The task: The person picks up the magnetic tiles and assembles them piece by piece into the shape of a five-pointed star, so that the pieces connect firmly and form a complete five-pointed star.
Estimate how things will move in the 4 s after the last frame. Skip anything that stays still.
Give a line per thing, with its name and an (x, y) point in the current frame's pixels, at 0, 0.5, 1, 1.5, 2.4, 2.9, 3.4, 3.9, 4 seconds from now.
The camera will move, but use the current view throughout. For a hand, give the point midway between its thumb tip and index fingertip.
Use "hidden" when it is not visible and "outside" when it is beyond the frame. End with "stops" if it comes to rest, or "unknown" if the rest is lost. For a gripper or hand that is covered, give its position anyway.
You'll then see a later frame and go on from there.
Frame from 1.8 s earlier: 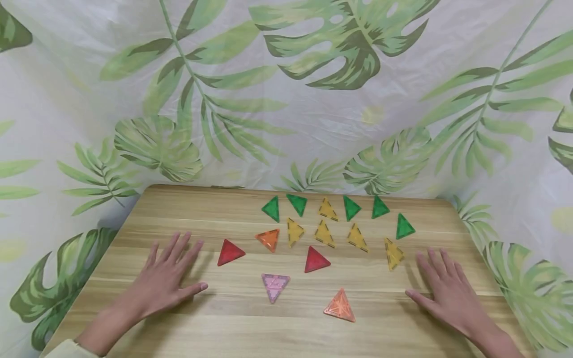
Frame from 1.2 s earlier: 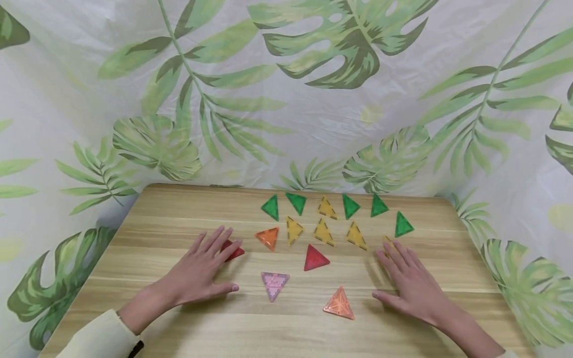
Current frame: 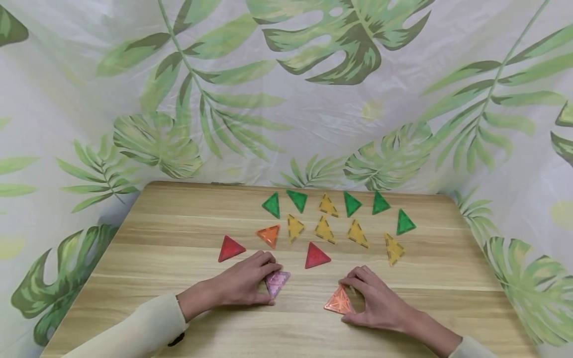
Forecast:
orange triangular tile: (339, 302) (336, 301) (316, 292) (301, 289) (293, 290) stops
right hand: (329, 298) (325, 296) (306, 288) (291, 283) (283, 283) (301, 261) (300, 256) stops

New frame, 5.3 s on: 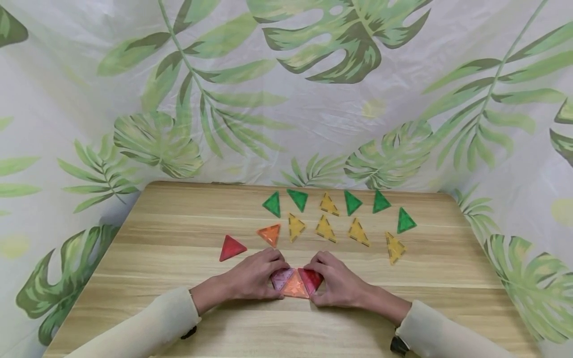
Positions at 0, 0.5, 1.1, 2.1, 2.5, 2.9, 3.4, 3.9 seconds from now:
red triangular tile: (232, 249) (232, 249) hidden (231, 249) (235, 248) (255, 255) (271, 265) (274, 271)
left hand: (277, 281) (276, 281) (247, 258) (221, 250) (224, 249) (243, 254) (257, 264) (262, 272)

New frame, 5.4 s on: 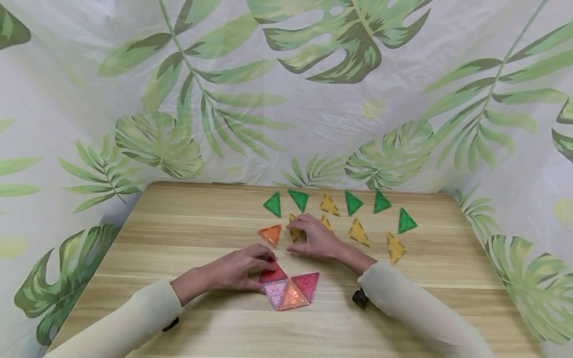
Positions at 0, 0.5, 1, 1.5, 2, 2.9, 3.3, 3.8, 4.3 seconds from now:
orange triangular tile: (271, 235) (271, 235) (271, 235) (271, 236) (279, 236) (305, 262) (306, 266) stops
right hand: (276, 238) (267, 233) (263, 235) (263, 237) (271, 236) (298, 261) (300, 263) (300, 264) (299, 277)

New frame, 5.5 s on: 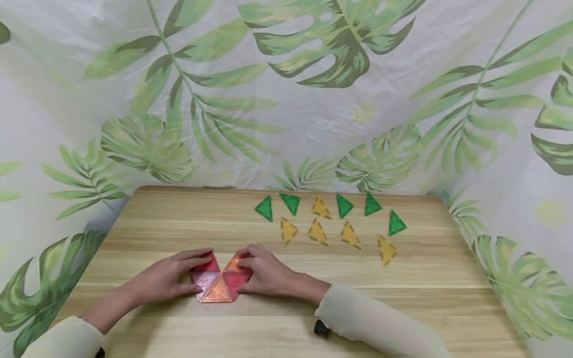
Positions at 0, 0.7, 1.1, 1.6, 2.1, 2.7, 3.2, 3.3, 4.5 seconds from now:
pink triangular tile: (205, 282) (163, 282) (156, 284) (149, 282) stops
orange triangular tile: (218, 291) (176, 290) (166, 293) (172, 295) stops
red triangular tile: (234, 281) (193, 280) (186, 282) (188, 287) stops
red triangular tile: (208, 265) (166, 262) (157, 265) stops
orange triangular tile: (235, 264) (193, 262) (185, 264) (193, 265) (193, 265) (193, 265) hidden hidden hidden
left hand: (200, 272) (159, 272) (150, 273) (172, 252) (216, 233) (240, 219) (253, 209) (255, 209) (258, 211)
right hand: (227, 277) (187, 275) (179, 275) (206, 260) (260, 236) (280, 229) (276, 232) stops

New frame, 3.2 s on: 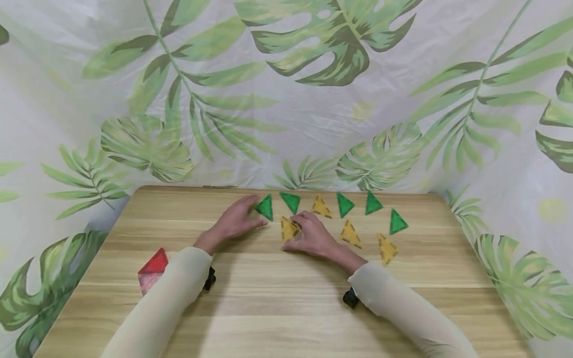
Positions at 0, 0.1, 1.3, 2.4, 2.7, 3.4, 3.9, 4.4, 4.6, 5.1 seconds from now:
green triangular tile: (266, 208) (266, 208) (265, 209) (235, 240) (233, 253) stops
yellow triangular tile: (288, 230) (288, 230) (289, 230) (276, 244) (266, 249) (256, 253) (250, 254) stops
left hand: (253, 209) (255, 208) (258, 211) (230, 243) (227, 255) (227, 257) (227, 259) (227, 259) (227, 259) (239, 242)
right hand: (276, 232) (275, 232) (275, 232) (262, 246) (253, 251) (242, 256) (239, 257) (239, 257) (240, 257) (263, 252)

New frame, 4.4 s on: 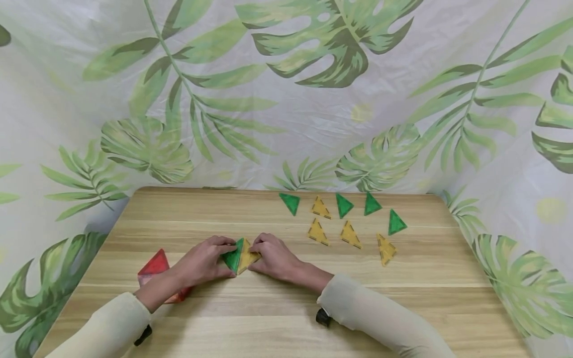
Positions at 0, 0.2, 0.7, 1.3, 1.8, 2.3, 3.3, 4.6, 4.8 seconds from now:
green triangular tile: (290, 203) (290, 203) (290, 203) (290, 203) (290, 203) (292, 203) (291, 209) (290, 256) (291, 258)
yellow triangular tile: (386, 250) (386, 250) (386, 250) (386, 250) (386, 250) (387, 250) (387, 250) (353, 260) (348, 261)
left hand: (227, 259) (227, 259) (239, 243) (260, 216) (277, 206) (284, 203) (284, 210) (284, 259) (286, 260)
right hand: (239, 257) (240, 257) (263, 253) (315, 248) (356, 245) (370, 249) (370, 254) (340, 260) (334, 262)

